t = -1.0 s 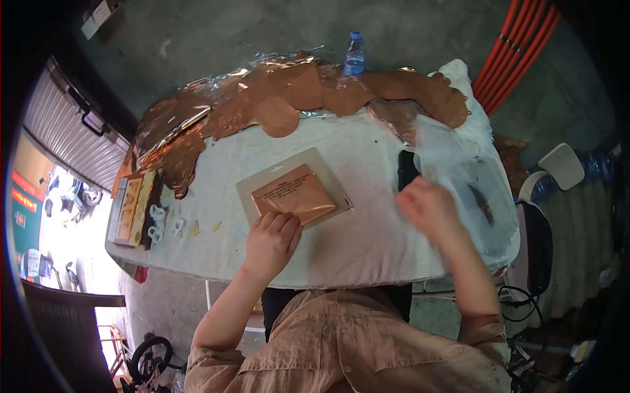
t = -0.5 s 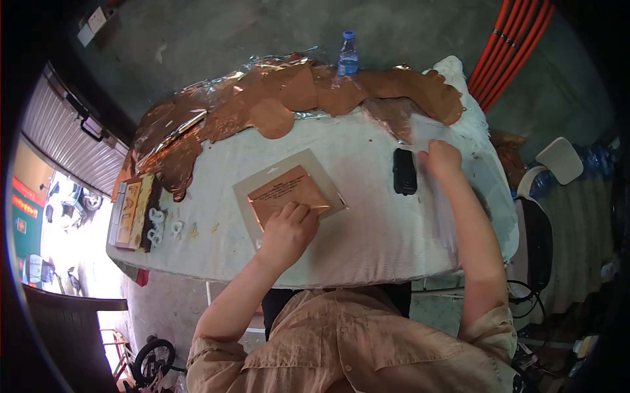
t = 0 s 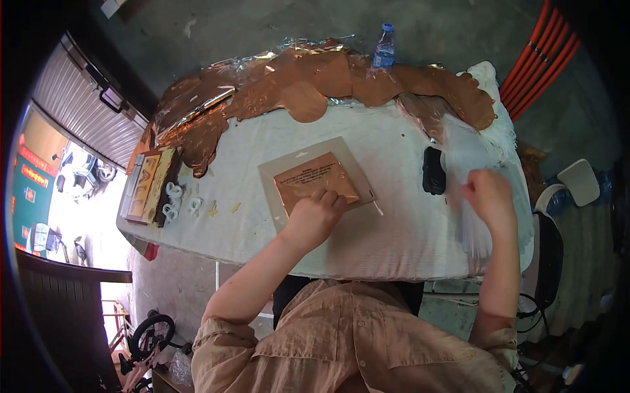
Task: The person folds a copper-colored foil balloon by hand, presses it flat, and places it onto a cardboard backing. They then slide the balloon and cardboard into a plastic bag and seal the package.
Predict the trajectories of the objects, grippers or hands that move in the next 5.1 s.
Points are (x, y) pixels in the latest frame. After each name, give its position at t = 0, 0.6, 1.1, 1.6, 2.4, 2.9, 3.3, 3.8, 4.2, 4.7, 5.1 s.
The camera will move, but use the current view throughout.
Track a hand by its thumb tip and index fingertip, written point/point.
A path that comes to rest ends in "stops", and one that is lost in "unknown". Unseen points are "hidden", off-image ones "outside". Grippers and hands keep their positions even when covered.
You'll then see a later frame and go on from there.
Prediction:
plastic package with copper foil balloon and cardboard backing: (316, 184) (312, 185) (312, 186) (311, 186) (310, 189) (310, 188) (310, 190) (312, 190) (322, 204) (316, 214) (311, 215)
left hand: (337, 210)/(337, 206) (336, 209)/(334, 206) (299, 211)/(301, 192) (297, 212)/(301, 191) (298, 217)/(299, 190) (300, 222)/(301, 191) (301, 224)/(302, 193) (302, 225)/(303, 193) (303, 237)/(309, 208) (306, 270)/(307, 256) (300, 258)/(301, 253)
right hand: (462, 191)/(466, 191) (370, 207)/(377, 204) (367, 205)/(369, 195) (359, 223)/(357, 212) (353, 225)/(348, 208) (325, 240)/(322, 232) (311, 247)/(311, 240) (389, 201)/(389, 200) (437, 247)/(444, 244) (389, 263)/(384, 242) (373, 222)/(379, 221)

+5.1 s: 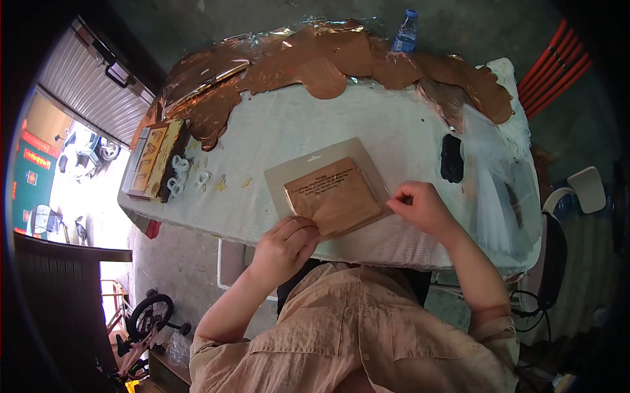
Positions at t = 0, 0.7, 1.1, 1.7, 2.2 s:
plastic package with copper foil balloon and cardboard backing: (328, 194) (322, 195) (318, 190) (322, 164) (222, 229)
left hand: (314, 238)/(316, 233) (293, 245)/(280, 235) (290, 251)/(272, 229) (278, 213)/(275, 195) (194, 249)/(199, 236)
right hand: (391, 205)/(397, 205) (378, 188)/(388, 185) (379, 183)/(379, 178) (381, 191)/(372, 178) (370, 208)/(365, 202)

